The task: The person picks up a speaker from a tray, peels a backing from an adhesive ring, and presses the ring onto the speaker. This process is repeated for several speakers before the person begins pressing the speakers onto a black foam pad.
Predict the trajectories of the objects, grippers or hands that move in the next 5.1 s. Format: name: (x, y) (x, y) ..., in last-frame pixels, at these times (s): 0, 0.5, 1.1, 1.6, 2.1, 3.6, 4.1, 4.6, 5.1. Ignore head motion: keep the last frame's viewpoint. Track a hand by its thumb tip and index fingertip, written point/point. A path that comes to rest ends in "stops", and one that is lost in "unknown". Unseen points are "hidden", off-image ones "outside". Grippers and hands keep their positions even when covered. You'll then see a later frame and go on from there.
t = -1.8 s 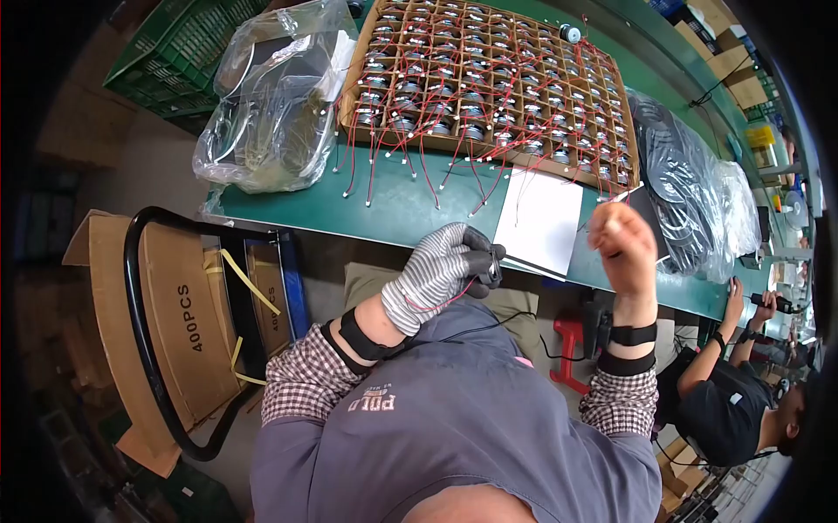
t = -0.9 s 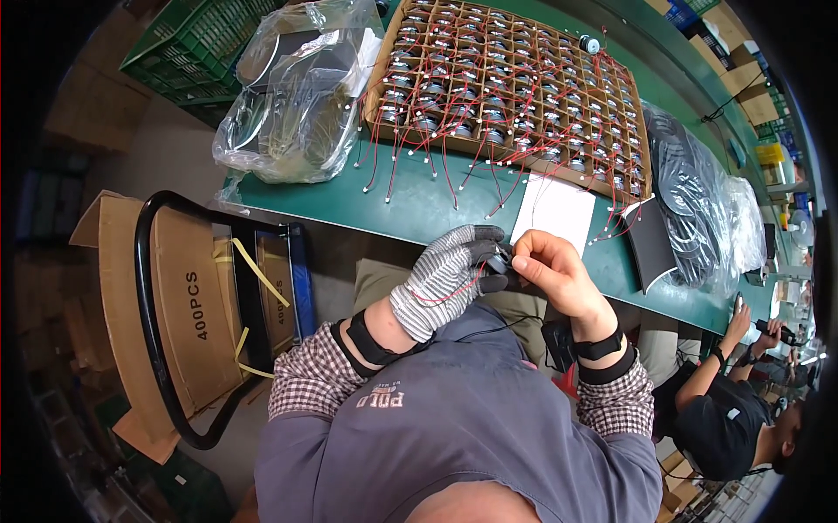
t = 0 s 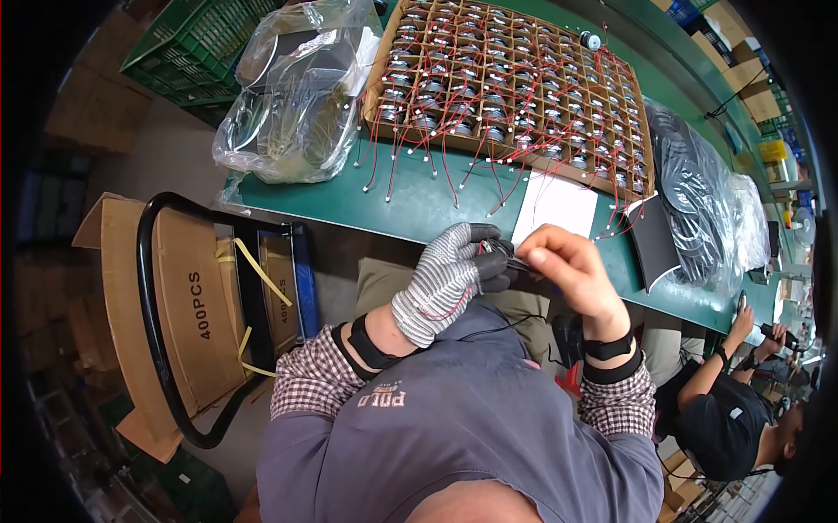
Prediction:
small round speaker with red wire: (495, 255) (477, 243) (457, 228) (482, 238) (484, 250) (463, 233) (466, 240) (465, 232) (500, 224)
thin black adhesive foam strip: (521, 264) (525, 253) (507, 250) (512, 238) (500, 226) (481, 233) (479, 232) (474, 227) hidden
left hand: (500, 259)/(499, 235) (487, 263)/(473, 219) (455, 226)/(457, 201) (466, 235)/(479, 213) (466, 240)/(484, 221) (486, 255)/(442, 193) (488, 262)/(454, 207) (479, 245)/(449, 200) (513, 228)/(500, 204)
right hand: (532, 250)/(534, 261) (534, 275)/(567, 275) (554, 275)/(562, 278) (544, 232)/(552, 236) (503, 211)/(513, 210) (516, 216)/(512, 237) (490, 241)/(499, 253) (496, 231)/(495, 230) (533, 205)/(508, 174)

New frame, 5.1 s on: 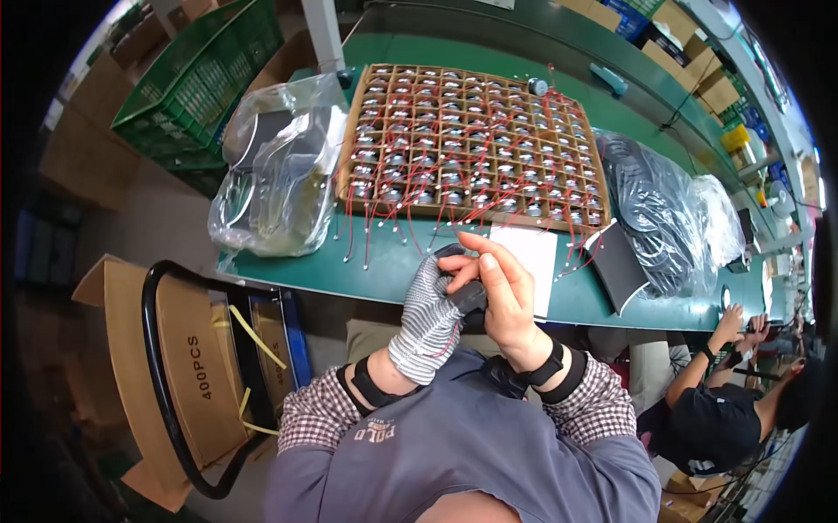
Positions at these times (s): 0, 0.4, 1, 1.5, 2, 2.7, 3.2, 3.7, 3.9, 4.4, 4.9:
small round speaker with red wire: (465, 278) (544, 236) (560, 177) (550, 151) (535, 137) (536, 130) hidden hidden hidden hidden hidden
small round speaker with red wire: hidden hidden hidden hidden hidden (540, 121) (581, 107) (595, 147) (577, 199) (489, 295) (467, 279)
left hand: (475, 281)/(464, 260) (563, 237)/(549, 220) (566, 162)/(555, 165) (558, 139)/(552, 143) (543, 122)/(533, 127) (545, 140)/(530, 136) (552, 136)/(534, 130) (574, 129)/(557, 138) (572, 178)/(569, 206) (507, 282)/(511, 281) (470, 289)/(469, 270)
right hand: (489, 259)/(466, 234) (582, 192)/(546, 183) (548, 137)/(547, 132) (509, 99)/(508, 95) (539, 113)/(546, 116) (537, 107)/(546, 112) (598, 87)/(598, 96) (614, 121)/(612, 128) (594, 156)/(594, 160) (507, 286)/(510, 276) (498, 305)/(497, 301)

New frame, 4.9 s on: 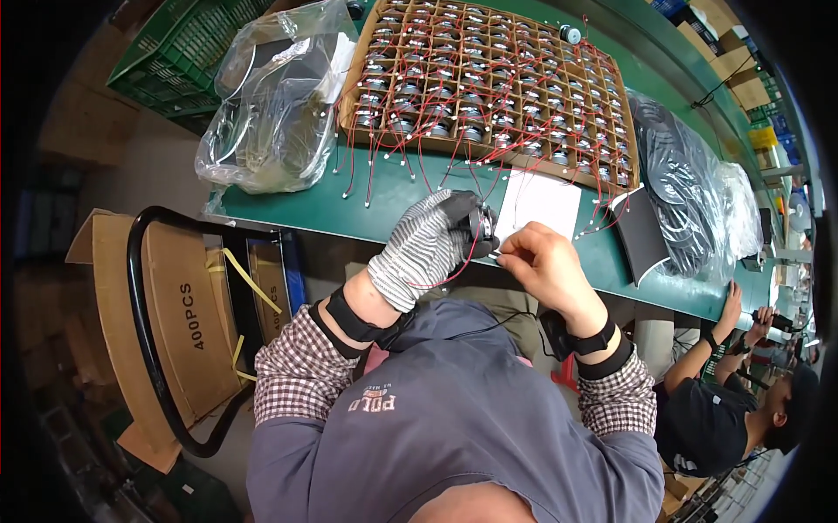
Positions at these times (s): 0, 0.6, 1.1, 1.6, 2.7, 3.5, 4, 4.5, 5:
small round speaker with red wire: (482, 225) (487, 250) (482, 242) (489, 240) (482, 245) (479, 243) (477, 245) (454, 213) (456, 219)
thin black adhesive foam strip: (521, 263) (508, 261) (506, 254) (503, 246) (504, 253) (496, 250) (492, 251) (487, 241) (481, 230)
left hand: (485, 236)/(485, 215) (492, 240)/(491, 238) (491, 236)/(492, 235) (478, 218)/(489, 221) (473, 232)/(488, 226) (469, 227)/(480, 224) (475, 234)/(484, 227) (465, 229)/(450, 189) (466, 236)/(448, 193)
right hand: (513, 257)/(513, 253) (519, 259)/(526, 258) (660, 245)/(653, 253) (507, 244)/(514, 251) (500, 240)/(508, 247) unknown

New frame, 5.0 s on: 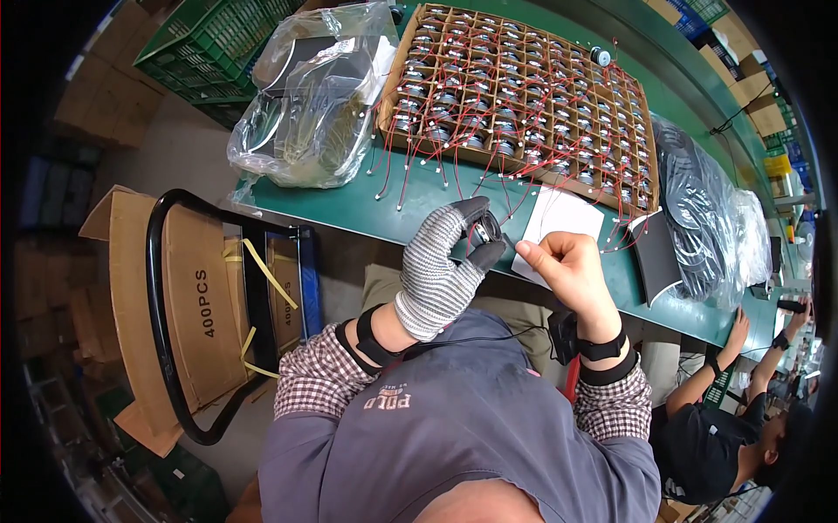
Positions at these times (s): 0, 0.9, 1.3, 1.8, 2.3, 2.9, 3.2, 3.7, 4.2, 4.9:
small round speaker with red wire: (484, 230) (468, 217) (488, 226) (497, 247) (489, 250) (487, 242) (472, 226) (475, 233) (480, 232) (591, 172)
thin black adhesive foam strip: (508, 242) (516, 240) (523, 236) (513, 229) (484, 228) (501, 229) (486, 223) (487, 229) (490, 230) hidden
left hand: (493, 247)/(478, 203) (459, 209)/(464, 195) (480, 225)/(490, 205) (484, 239)/(505, 222) (479, 236)/(500, 233) (469, 230)/(487, 210) (487, 248)/(457, 182) (490, 255)/(460, 194) (499, 254)/(471, 195) (609, 171)/(594, 148)
right hand: (521, 249)/(543, 272) (556, 267)/(563, 275) (554, 238)/(561, 248) (515, 214)/(527, 219) (485, 223)/(498, 225) (506, 215)/(508, 228) (519, 221)/(520, 236) (498, 241)/(504, 249) (506, 236)/(508, 230) (631, 137)/(611, 138)

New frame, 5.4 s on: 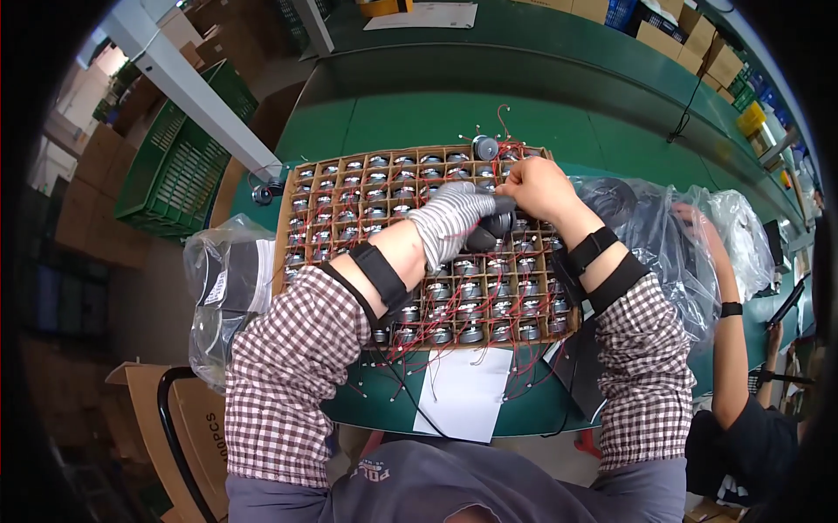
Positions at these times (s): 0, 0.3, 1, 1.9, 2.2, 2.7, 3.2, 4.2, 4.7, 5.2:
small round speaker with red wire: (498, 221) (493, 199) hidden hidden hidden hidden hidden hidden hidden hidden
small round speaker with red wire: hidden (519, 200) (559, 273) (350, 409) (349, 407) (362, 409) (349, 411) (346, 418) (381, 436) (387, 428)
white backing sheet: (463, 394) (463, 394) (463, 394) (472, 389) (481, 251) (335, 169) (287, 223) stops
black foam sheet with white edges: (576, 370) (576, 370) (576, 370) (576, 370) (576, 370) (576, 370) (576, 370) (576, 370) (587, 357) (533, 413)
left hand: (509, 201)/(508, 204) (498, 188)/(489, 188) (502, 209)/(491, 194) (328, 386)/(355, 394) (335, 390)/(358, 392) (352, 395)/(371, 396) (341, 397)/(354, 389) (328, 405)/(344, 401) (363, 425)/(381, 416) (381, 432)/(398, 406)
right hand: (504, 190)/(517, 190) (517, 174)/(524, 180) (594, 242)/(589, 250) (477, 429)/(466, 409) (489, 282)/(478, 246) (323, 185)/(343, 153) outside/(150, 498) (569, 375)/(586, 360) (578, 370)/(586, 357) (551, 414)/(555, 416)

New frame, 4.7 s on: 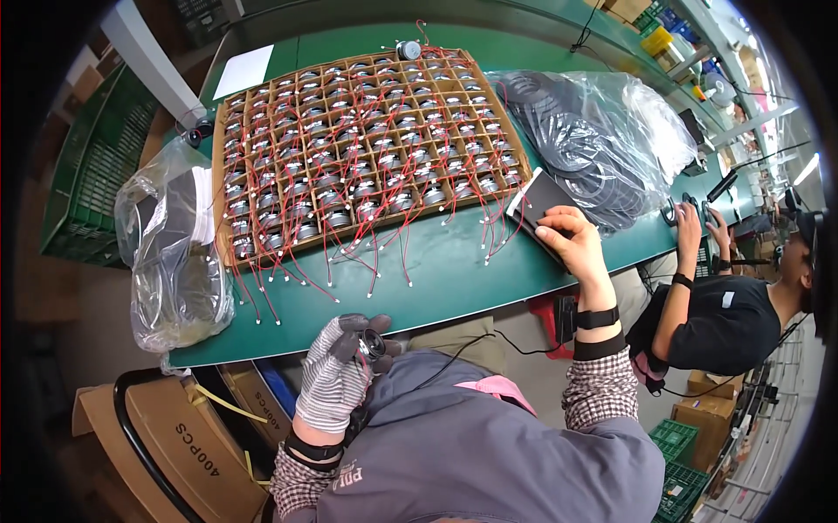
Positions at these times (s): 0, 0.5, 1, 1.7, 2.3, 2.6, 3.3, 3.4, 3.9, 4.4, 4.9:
small round speaker with red wire: (368, 345) (371, 334) (373, 322) (423, 300) (423, 299) (424, 300) (399, 274) (393, 270) (385, 291) (374, 301) (372, 300)
black foam sheet with white edges: (546, 213) (526, 235) (432, 303) (436, 308) (416, 304) stops
thin black adhesive foam strip: hidden hidden hidden hidden hidden (413, 267) (536, 191) (488, 227) (396, 286) (382, 293) (380, 290)
left hand: (344, 336)/(360, 323) (367, 337)/(375, 306) (387, 340)/(379, 295) (438, 314)/(436, 282) (437, 314)/(430, 277) (438, 317)/(428, 279) (416, 290)/(405, 256) (408, 286)/(400, 248) (384, 295)/(386, 270) (388, 309)/(375, 285) (388, 308)/(371, 286)
right hand: (540, 234)/(543, 222) (538, 255)/(542, 255) (426, 289)/(434, 279) (441, 258)/(446, 247) (425, 254)/(427, 247) (422, 254)/(426, 247) (578, 171)/(567, 172) (532, 208)/(527, 208) (408, 288)/(421, 290) (387, 300)/(402, 299) unknown

